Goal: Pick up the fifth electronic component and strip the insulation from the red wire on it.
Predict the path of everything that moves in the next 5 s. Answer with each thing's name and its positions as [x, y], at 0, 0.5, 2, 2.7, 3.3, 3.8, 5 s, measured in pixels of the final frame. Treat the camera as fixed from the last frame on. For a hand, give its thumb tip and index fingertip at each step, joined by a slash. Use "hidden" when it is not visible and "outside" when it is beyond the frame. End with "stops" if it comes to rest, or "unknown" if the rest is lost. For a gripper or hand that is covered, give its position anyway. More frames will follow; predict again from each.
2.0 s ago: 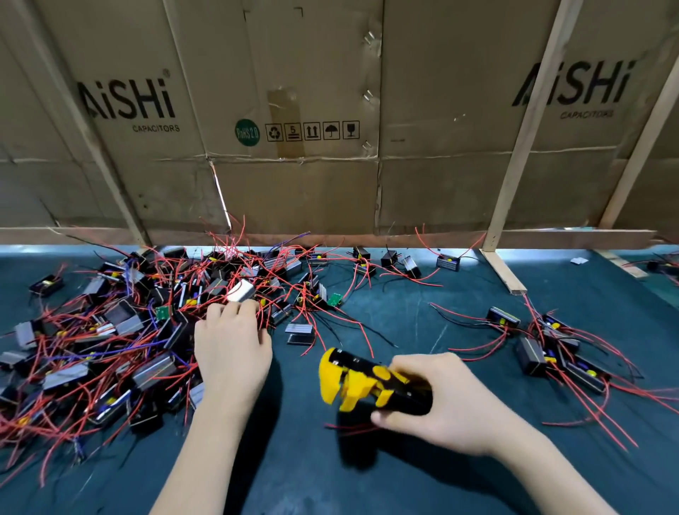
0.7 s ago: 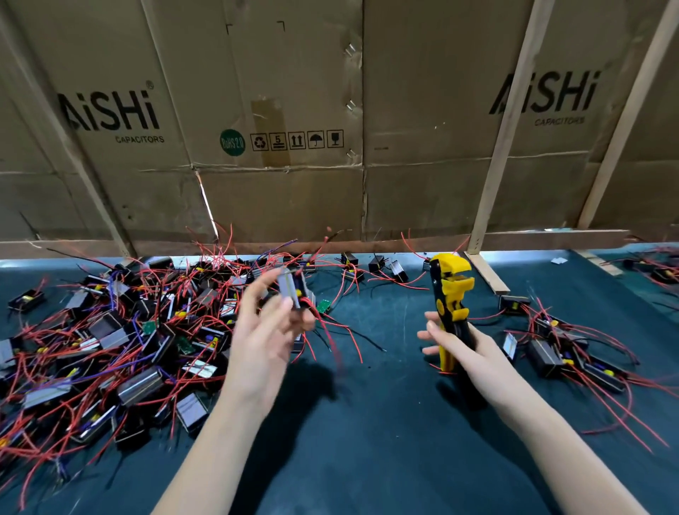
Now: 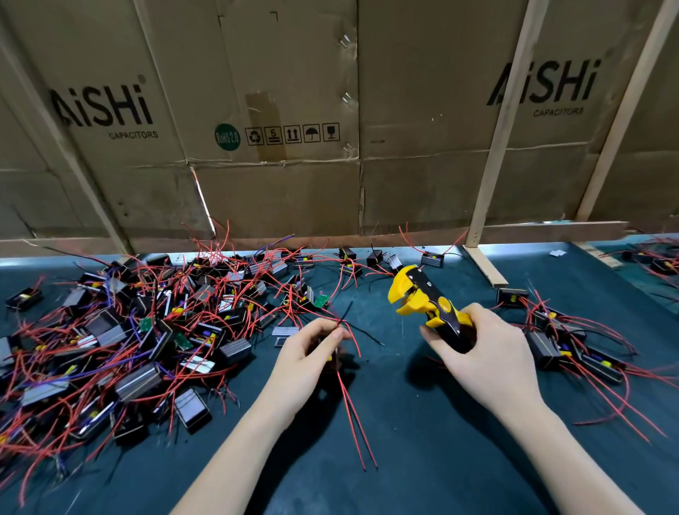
yellow and black wire stripper: [430, 306] [417, 323] [399, 338] [404, 330] [423, 314] [406, 338] [398, 340]
black component with red wires: [330, 356] [336, 406] [328, 407] [333, 401] [333, 410] [328, 407] [321, 411]
left hand: [340, 332]/[350, 342] [358, 337]/[375, 371] [358, 359]/[346, 389] [359, 344]/[361, 373] [365, 356]/[371, 392] [355, 353]/[362, 378] [365, 362]/[353, 394]
right hand: [424, 328]/[459, 341] [418, 347]/[462, 336] [411, 373]/[453, 368] [409, 346]/[452, 356] [423, 337]/[465, 332] [409, 358]/[444, 346] [411, 367]/[448, 359]

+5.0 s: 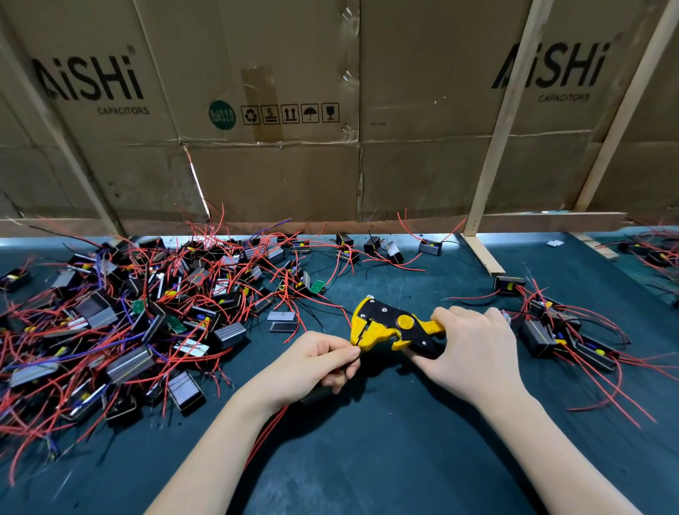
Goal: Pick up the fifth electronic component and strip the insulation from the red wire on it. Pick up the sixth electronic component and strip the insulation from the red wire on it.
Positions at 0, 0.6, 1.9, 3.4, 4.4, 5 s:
yellow and black wire stripper: [395, 326] [395, 323] [479, 268] [450, 296] [418, 311] [403, 315]
black component with red wires: [316, 395] [316, 393] [479, 325] [515, 323] stops
black component with red wires: hidden hidden hidden [237, 300] [330, 359] [337, 364]
left hand: [361, 348]/[349, 378] [359, 347]/[349, 376] [296, 311]/[296, 272] [248, 299]/[240, 293] [338, 334]/[346, 325] [339, 335]/[346, 336]
right hand: [407, 353]/[444, 346] [404, 354]/[446, 350] [449, 290]/[470, 305] [424, 308]/[423, 329] [415, 332]/[454, 333] [410, 339]/[448, 328]

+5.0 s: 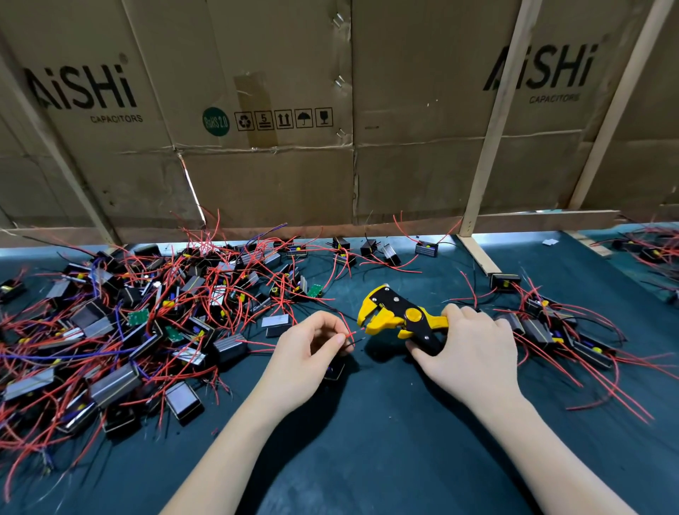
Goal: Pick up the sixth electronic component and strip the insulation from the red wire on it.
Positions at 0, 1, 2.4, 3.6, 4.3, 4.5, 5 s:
left hand: [337, 339]/[344, 340] [346, 343]/[340, 341] [356, 357]/[355, 343] [350, 337]/[348, 342] stops
right hand: [408, 341]/[446, 329] [408, 356]/[444, 348] [412, 345]/[449, 332] [412, 354]/[447, 339] [404, 358]/[442, 351] [398, 353]/[440, 349] [406, 331]/[448, 346]

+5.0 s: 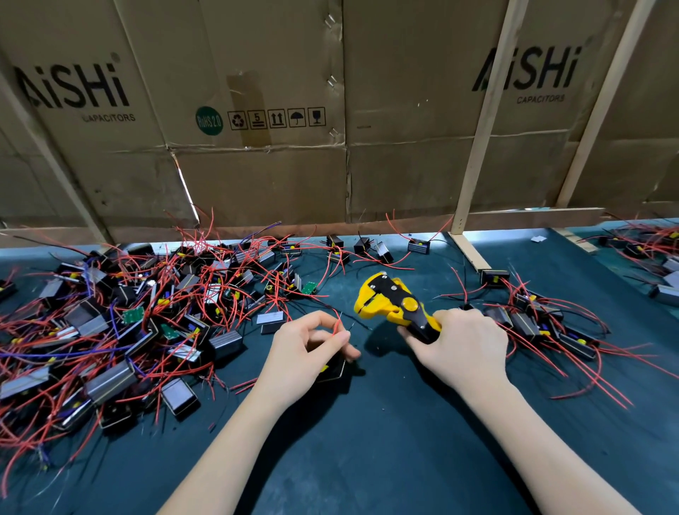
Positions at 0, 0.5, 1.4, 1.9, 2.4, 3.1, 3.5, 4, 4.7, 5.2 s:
yellow and black wire stripper: [396, 304] [439, 280] [435, 293] [438, 291] [403, 298] [438, 291] [424, 282] [409, 296] [409, 299] [396, 304]
black component with red wires: [332, 368] [333, 371] [423, 344] [445, 336] [470, 326] hidden hidden hidden hidden hidden
black component with red wires: hidden hidden hidden [206, 312] [326, 335] [347, 368] [342, 389] [341, 387] [323, 380] [316, 389]
left hand: [347, 332]/[344, 340] [352, 384]/[332, 361] [204, 300]/[186, 308] [218, 315]/[201, 297] [324, 354]/[333, 317] [345, 336]/[322, 349] [337, 341]/[325, 335] [342, 337]/[338, 323] [346, 322]/[352, 330] [343, 320]/[339, 335]
right hand: [398, 326]/[439, 339] [430, 299]/[465, 313] [400, 302]/[422, 333] [401, 305]/[408, 332] [384, 328]/[400, 341] [410, 305]/[407, 324] [414, 310]/[440, 314] [416, 324]/[445, 308] [418, 331]/[450, 312] [412, 336]/[443, 317]

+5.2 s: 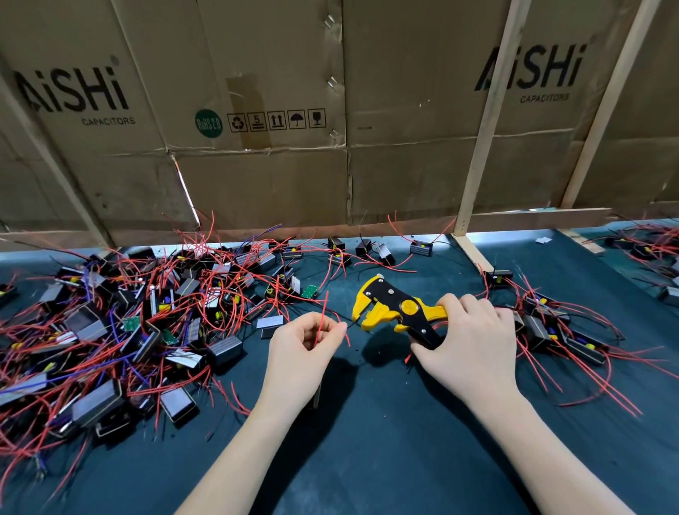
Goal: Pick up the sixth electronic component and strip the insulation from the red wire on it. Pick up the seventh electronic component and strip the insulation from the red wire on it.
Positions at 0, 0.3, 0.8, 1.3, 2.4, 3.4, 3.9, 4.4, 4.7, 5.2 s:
yellow and black wire stripper: [398, 308] [394, 310] [396, 313] [395, 316] [397, 306] [395, 310] [396, 313] [437, 284] [454, 275] [470, 265]
black component with red wires: [316, 395] [316, 397] [315, 399] [315, 400] hidden hidden [312, 411] [313, 404] [312, 401] [413, 379]
left hand: [344, 325]/[340, 340] [346, 328]/[341, 344] [347, 329]/[342, 346] [346, 331]/[342, 346] [352, 332]/[353, 372] [352, 337]/[347, 373] [351, 335]/[346, 372] [360, 340]/[349, 365] [343, 359]/[322, 366] [395, 371]/[403, 321]
right hand: [414, 340]/[445, 321] [407, 342]/[443, 329] [403, 342]/[442, 334] [399, 338]/[443, 345] [403, 327]/[441, 316] [401, 335]/[439, 332] [402, 345]/[445, 346] [426, 307]/[462, 322] [438, 293]/[468, 312] [446, 283]/[471, 309]

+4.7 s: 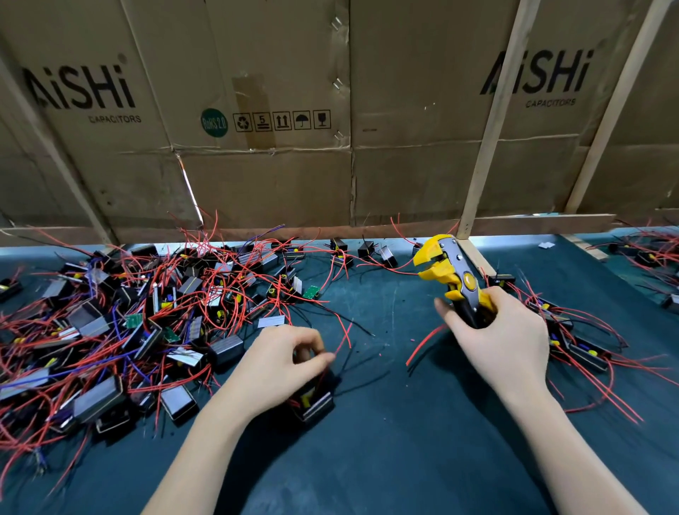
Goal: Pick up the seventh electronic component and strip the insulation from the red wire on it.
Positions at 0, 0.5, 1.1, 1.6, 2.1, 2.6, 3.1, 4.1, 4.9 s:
yellow and black wire stripper: [456, 278] [473, 269] [430, 314] [462, 299] [450, 299] [427, 299] [432, 296] [410, 312] [386, 330]
black component with red wires: [312, 402] [414, 382] [404, 386] [451, 350] hidden hidden hidden hidden hidden
black component with red wires: [226, 349] [226, 349] [230, 341] [250, 334] [268, 351] [263, 349] [257, 347] [309, 370] [335, 382]
left hand: [343, 361]/[323, 367] [396, 374]/[404, 324] [240, 345]/[239, 331] [276, 325]/[269, 334] [277, 354]/[305, 343] [314, 319]/[297, 340] [252, 316]/[215, 355] [325, 341]/[327, 346] [347, 353]/[342, 352]
right hand: [440, 296]/[470, 316] [449, 287]/[474, 313] [420, 329]/[414, 370] [437, 299]/[449, 341] [424, 302]/[416, 324] [406, 336]/[400, 337] [413, 319]/[426, 336] [407, 332]/[445, 332] [400, 359]/[439, 340]

